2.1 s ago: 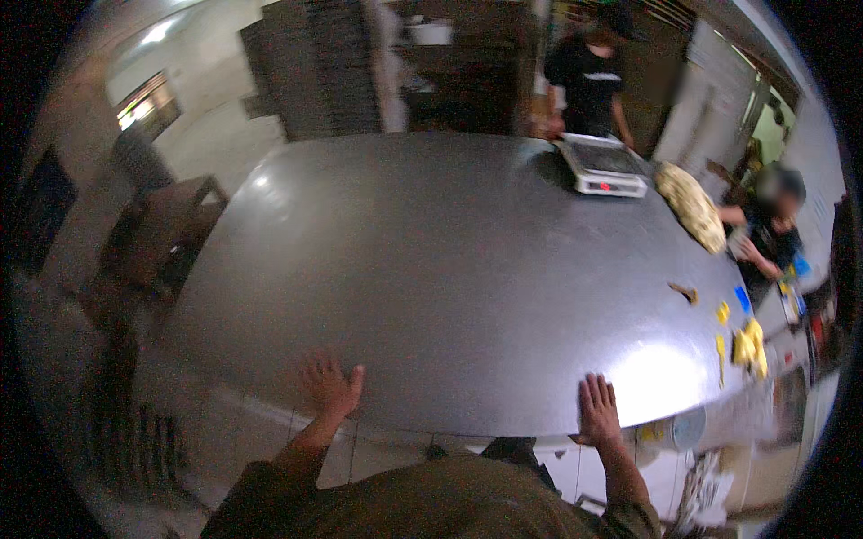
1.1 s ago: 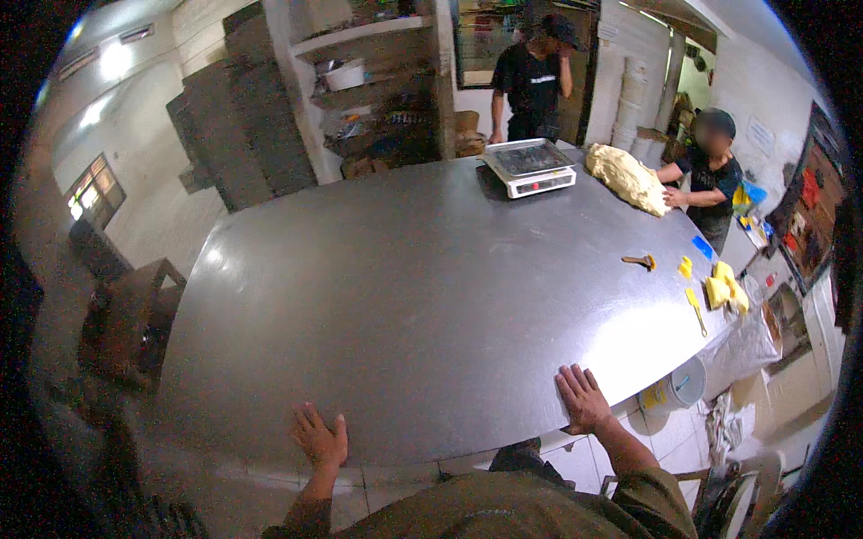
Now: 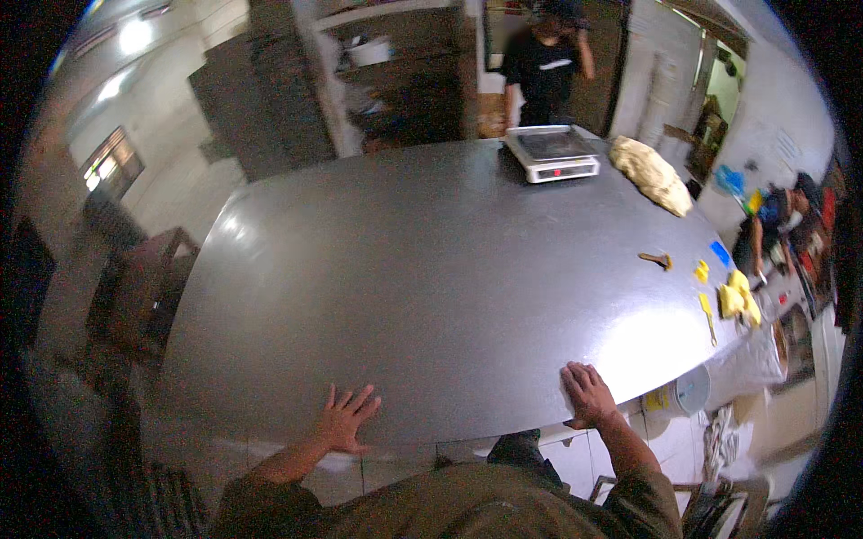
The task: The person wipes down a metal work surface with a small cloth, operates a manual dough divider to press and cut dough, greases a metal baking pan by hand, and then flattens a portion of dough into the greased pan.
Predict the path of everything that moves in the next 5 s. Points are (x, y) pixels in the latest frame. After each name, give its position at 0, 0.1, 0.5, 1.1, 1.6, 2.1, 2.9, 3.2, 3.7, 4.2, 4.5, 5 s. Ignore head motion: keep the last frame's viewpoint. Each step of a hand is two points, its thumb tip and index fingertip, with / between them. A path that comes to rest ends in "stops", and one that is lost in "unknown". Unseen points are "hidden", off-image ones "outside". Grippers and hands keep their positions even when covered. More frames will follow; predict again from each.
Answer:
left hand: (371, 449)/(378, 399) (372, 449)/(372, 397) (375, 445)/(368, 392) (351, 438)/(351, 387) (355, 444)/(362, 395) (364, 448)/(368, 398) stops

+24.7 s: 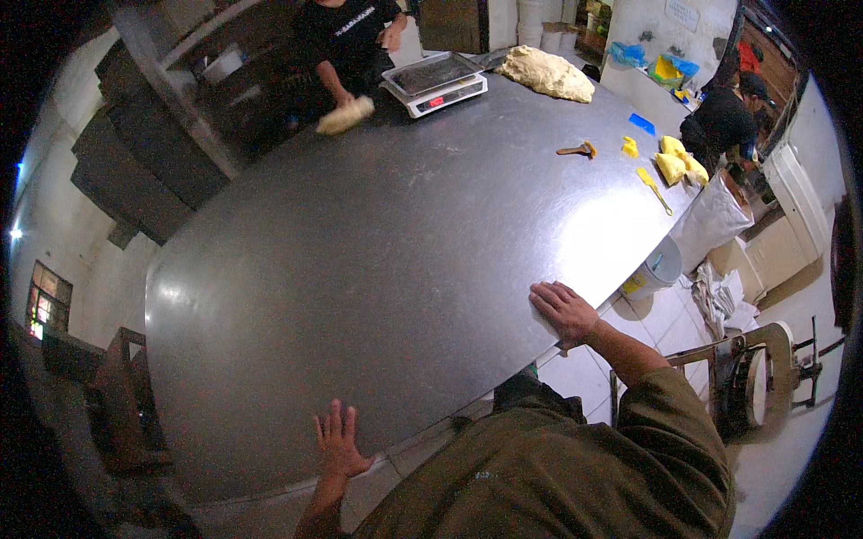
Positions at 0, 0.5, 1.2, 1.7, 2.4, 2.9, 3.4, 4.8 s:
round metal baking pan: (735, 388) (735, 388) (735, 388) (735, 388) (719, 397) (648, 337) (664, 296) (472, 289)
wooden-handled pastry brush: (577, 150) (577, 150) (577, 150) (577, 150) (577, 150) (577, 150) (577, 150) (560, 156)
left hand: (376, 456)/(349, 408) (369, 455)/(345, 406) (463, 391)/(457, 335) (445, 382)/(446, 330) (450, 391)/(457, 340) (467, 386)/(467, 339) (478, 386)/(473, 340) (434, 380)/(388, 360)
right hand: (562, 343)/(534, 294) (557, 342)/(534, 294) (529, 327)/(522, 306) (617, 384)/(624, 366) (688, 427)/(688, 423) (687, 390)/(679, 394) (671, 366)/(666, 363) (565, 159)/(562, 155)

